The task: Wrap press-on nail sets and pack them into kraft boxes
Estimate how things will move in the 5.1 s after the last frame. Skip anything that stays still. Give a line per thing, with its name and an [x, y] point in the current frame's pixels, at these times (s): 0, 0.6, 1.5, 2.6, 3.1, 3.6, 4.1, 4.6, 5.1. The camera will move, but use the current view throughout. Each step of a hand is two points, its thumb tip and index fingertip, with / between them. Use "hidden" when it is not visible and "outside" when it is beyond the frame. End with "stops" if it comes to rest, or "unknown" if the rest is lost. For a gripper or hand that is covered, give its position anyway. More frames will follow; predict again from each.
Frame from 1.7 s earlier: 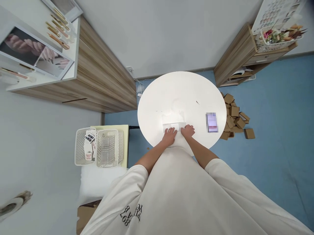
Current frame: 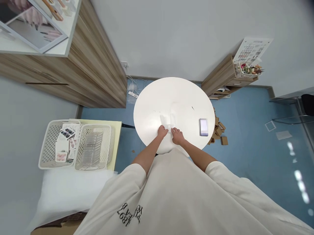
bubble-wrapped press-on nail set: [167, 127] [173, 127] [173, 127] [172, 127] [172, 124] [170, 121] [167, 122] [149, 121] [148, 121]
left hand: [168, 131]/[166, 129] [173, 129]/[173, 127] [171, 133]/[175, 127] [169, 135]/[174, 128] [171, 127]/[171, 124] [169, 133]/[171, 126] [164, 134]/[168, 126] [147, 133]/[150, 124] [148, 133]/[150, 124]
right hand: [174, 139]/[171, 129] [177, 139]/[174, 130] [178, 137]/[173, 132] [178, 136]/[173, 134] [176, 127]/[174, 125] [174, 121]/[173, 118] [172, 127]/[169, 122] [155, 127]/[152, 121] [158, 130]/[157, 124]

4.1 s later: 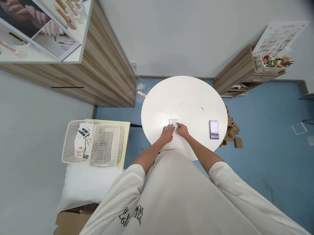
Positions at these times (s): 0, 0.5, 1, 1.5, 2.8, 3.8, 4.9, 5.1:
bubble-wrapped press-on nail set: [174, 123] [156, 122] stops
brown kraft mailer box: [71, 222] [71, 222] [71, 222] [71, 222] [81, 223] [73, 228] [73, 198] [95, 176]
left hand: [171, 135]/[175, 127] [153, 134]/[157, 125] [154, 134]/[157, 125] [158, 147]/[159, 138] outside outside outside [94, 234]/[78, 233]
right hand: [179, 128]/[176, 123] [162, 129]/[159, 122] [165, 132]/[164, 126] [171, 141]/[168, 136] [98, 228]/[96, 229] outside outside [99, 207]/[82, 204]

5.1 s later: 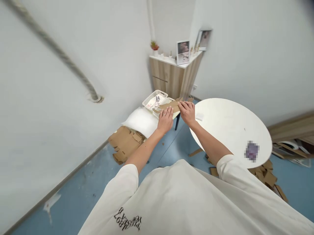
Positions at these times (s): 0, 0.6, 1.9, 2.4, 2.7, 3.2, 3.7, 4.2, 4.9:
brown kraft mailer box: [173, 106] [235, 121] [226, 118] stops
left hand: [171, 120]/[174, 109] [219, 132]/[225, 126] [214, 131]/[218, 130] [214, 130]/[220, 128] [214, 130]/[219, 129] [214, 131]/[218, 130] [208, 125]/[211, 120] [209, 126]/[212, 124] [211, 129]/[212, 128]
right hand: [180, 110]/[177, 103] [235, 133]/[232, 127] [226, 131]/[224, 131] [232, 127]/[230, 127] [229, 128]/[229, 127] [219, 133]/[224, 127] stops

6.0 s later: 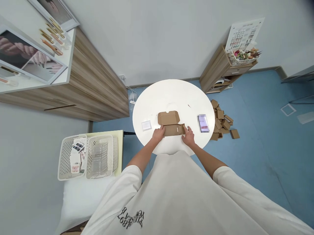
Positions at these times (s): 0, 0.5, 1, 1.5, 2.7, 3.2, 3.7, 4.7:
bubble-wrapped press-on nail set: [146, 125] [146, 125] [146, 125] [146, 125] [147, 125] [152, 119] [171, 130] [169, 130]
left hand: [163, 137]/[165, 129] [164, 137]/[166, 129] [164, 137]/[166, 129] [164, 138]/[166, 130] [146, 127]/[142, 126] [151, 122]/[150, 120] [169, 131]/[170, 129] [162, 122]/[156, 118]
right hand: [183, 135]/[184, 126] [182, 131]/[179, 126] [176, 133]/[177, 131] [175, 136]/[177, 133] [177, 135]/[173, 125] [177, 134]/[173, 123] [176, 134]/[175, 122] [179, 122]/[182, 118]

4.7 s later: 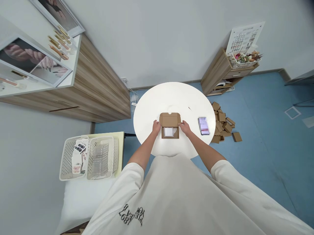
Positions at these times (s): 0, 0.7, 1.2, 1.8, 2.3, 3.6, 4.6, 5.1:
brown kraft mailer box: [170, 126] [169, 126] [169, 129] [169, 130] [168, 127] [169, 126] [168, 131] [167, 133]
left hand: [162, 124]/[157, 120] [154, 119]/[161, 122] [162, 130]/[163, 129] [163, 139]/[163, 131] [162, 133]/[157, 124] [162, 132]/[162, 123] [160, 137]/[161, 131] [158, 142]/[159, 136]
right hand: [179, 124]/[182, 120] [185, 117]/[178, 120] [177, 126]/[175, 128] [177, 135]/[176, 132] [177, 132]/[177, 124] [176, 130]/[176, 122] [176, 132]/[176, 129] [176, 138]/[176, 135]

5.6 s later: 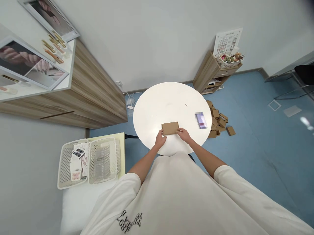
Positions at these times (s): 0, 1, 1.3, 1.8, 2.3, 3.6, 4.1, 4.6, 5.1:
brown kraft mailer box: [170, 128] [228, 120] [236, 119] [228, 122] hidden hidden hidden hidden hidden
left hand: [165, 137]/[164, 130] [221, 127]/[221, 120] [229, 128]/[226, 119] [221, 129]/[222, 122] [208, 130]/[208, 122] [142, 159]/[139, 152] [139, 168]/[136, 162] [110, 167]/[107, 159] [97, 158]/[94, 151]
right hand: [177, 132]/[177, 130] [237, 124]/[234, 123] [242, 127]/[241, 124] [234, 128]/[231, 126] [221, 126]/[217, 124] [154, 147]/[151, 146] [147, 154]/[144, 154] [121, 154]/[118, 154] [102, 155]/[100, 152]

